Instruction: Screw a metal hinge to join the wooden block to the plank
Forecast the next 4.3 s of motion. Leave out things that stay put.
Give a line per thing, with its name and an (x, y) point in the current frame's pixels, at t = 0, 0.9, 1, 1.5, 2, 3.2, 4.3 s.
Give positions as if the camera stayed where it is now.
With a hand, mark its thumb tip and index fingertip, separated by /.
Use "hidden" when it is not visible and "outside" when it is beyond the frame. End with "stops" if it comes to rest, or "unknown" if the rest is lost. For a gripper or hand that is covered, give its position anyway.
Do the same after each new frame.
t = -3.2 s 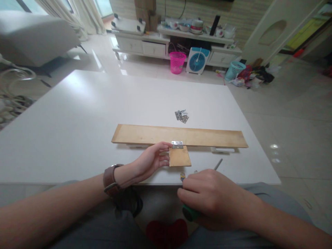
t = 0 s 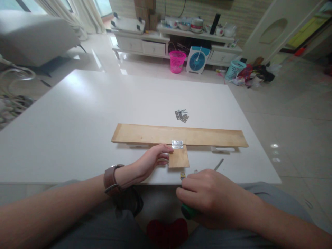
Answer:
small square wooden block: (178, 158) (181, 142) (181, 140) (179, 135) stops
left hand: (172, 150)/(175, 152) (169, 146)/(171, 141) (168, 146)/(171, 141) (166, 144)/(171, 137) (165, 143)/(171, 136) (165, 147)/(164, 143) (168, 149)/(169, 141)

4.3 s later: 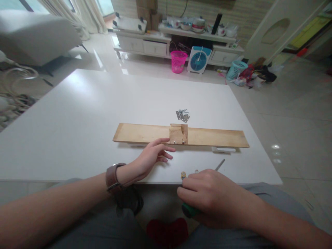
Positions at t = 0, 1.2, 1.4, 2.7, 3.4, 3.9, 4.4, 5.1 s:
small square wooden block: (179, 134) (181, 136) (181, 136) (181, 155) (179, 158) (179, 157) (182, 154) (181, 136)
left hand: (169, 149)/(170, 140) (170, 149)/(172, 140) (170, 149)/(172, 141) (174, 153)/(175, 148) (174, 156)/(174, 156) (175, 157)/(174, 158) (171, 152)/(174, 148) (170, 143)/(172, 138)

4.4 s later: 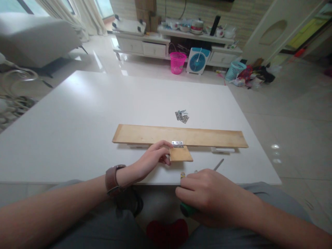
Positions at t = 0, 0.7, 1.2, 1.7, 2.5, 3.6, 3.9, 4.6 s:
small square wooden block: (181, 154) (180, 137) (178, 135) (178, 135) (178, 135) (181, 148) (180, 154) (179, 158)
left hand: (170, 153)/(173, 149) (169, 144)/(171, 139) (168, 143)/(170, 136) (167, 143)/(169, 137) (171, 148)/(177, 143) (172, 157)/(176, 155) (172, 161)/(175, 159) (169, 168)/(173, 162)

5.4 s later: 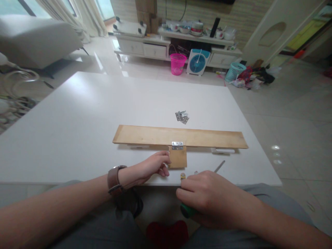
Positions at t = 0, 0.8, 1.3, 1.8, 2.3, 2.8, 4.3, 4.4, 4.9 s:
green-handled screwdriver: (189, 210) (188, 198) (189, 185) (189, 184) (192, 177) (192, 176) (192, 180) stops
left hand: (173, 163)/(173, 160) (172, 161)/(172, 159) (172, 157)/(172, 160) (172, 157)/(172, 159) (166, 156)/(169, 150) (167, 155)/(170, 149) (168, 148)/(168, 152) stops
right hand: (187, 205)/(188, 205) (192, 195)/(186, 194) (193, 188)/(187, 180) (192, 187)/(188, 181) (193, 178)/(187, 170) (193, 177)/(185, 165) (192, 182)/(186, 172) stops

